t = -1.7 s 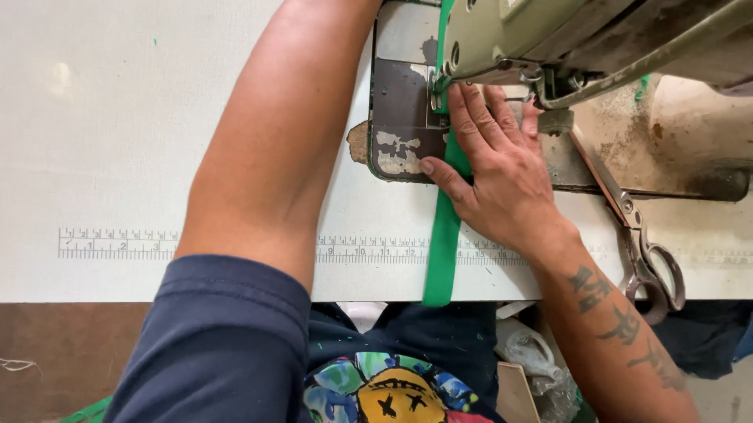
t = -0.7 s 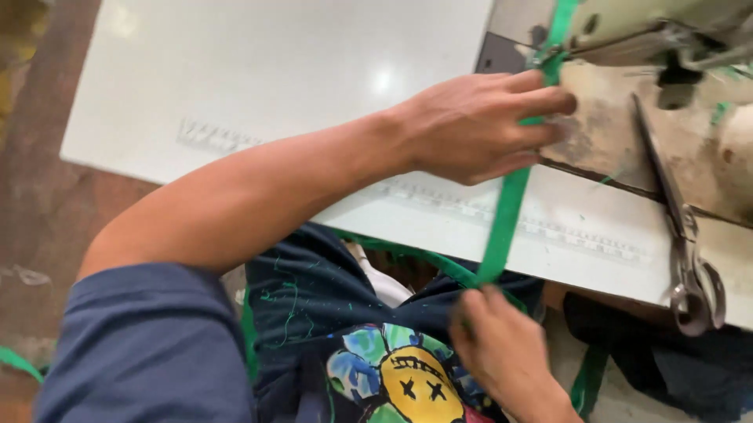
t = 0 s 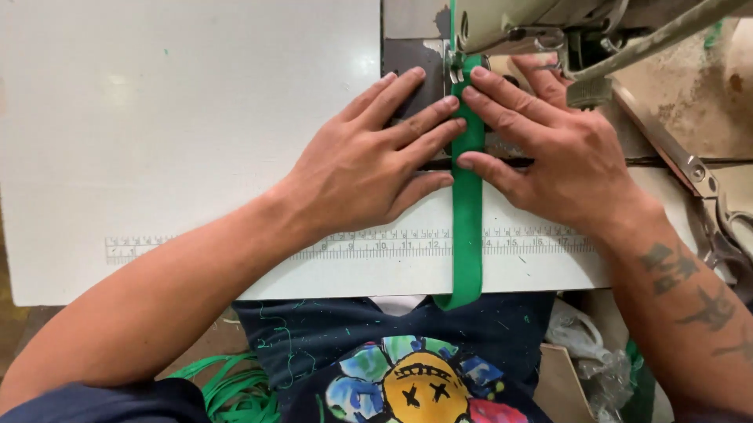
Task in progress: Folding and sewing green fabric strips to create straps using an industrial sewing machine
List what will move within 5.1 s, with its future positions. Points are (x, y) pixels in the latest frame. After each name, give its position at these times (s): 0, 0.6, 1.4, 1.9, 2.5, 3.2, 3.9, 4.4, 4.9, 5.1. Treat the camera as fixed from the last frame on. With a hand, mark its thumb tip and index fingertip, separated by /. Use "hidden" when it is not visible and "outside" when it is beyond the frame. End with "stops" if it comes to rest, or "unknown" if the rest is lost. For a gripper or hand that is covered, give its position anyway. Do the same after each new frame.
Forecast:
left hand: (453, 183)/(462, 121) (460, 192)/(472, 131) (456, 214)/(470, 167) stops
right hand: (464, 159)/(465, 96) (468, 150)/(471, 89) (464, 203)/(467, 142) stops

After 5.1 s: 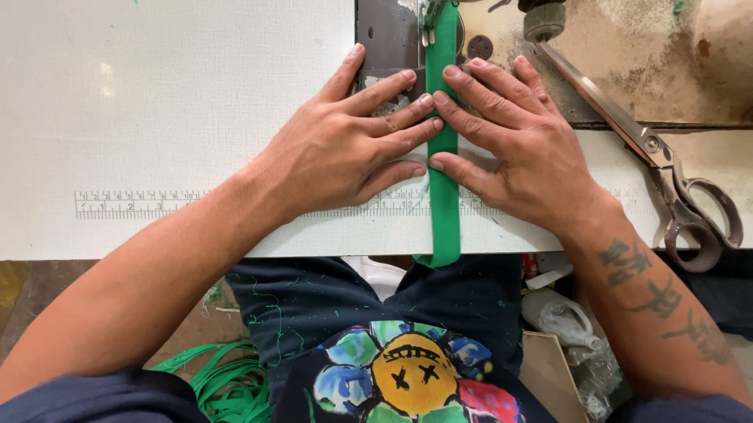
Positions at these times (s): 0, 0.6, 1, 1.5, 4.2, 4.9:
green fabric strip: (444, 143) (443, 144) (444, 145) (443, 146) (445, 165) (445, 151)
left hand: (422, 169)/(441, 123) (421, 172)/(444, 125) (421, 171)/(442, 126) (421, 171)/(444, 125) (398, 50)/(404, 40) (426, 142)/(429, 93)
right hand: (435, 159)/(434, 99) (434, 160)/(434, 99) (435, 161)/(435, 99) (435, 160)/(435, 99) (425, 300)/(421, 299) (433, 130)/(435, 60)

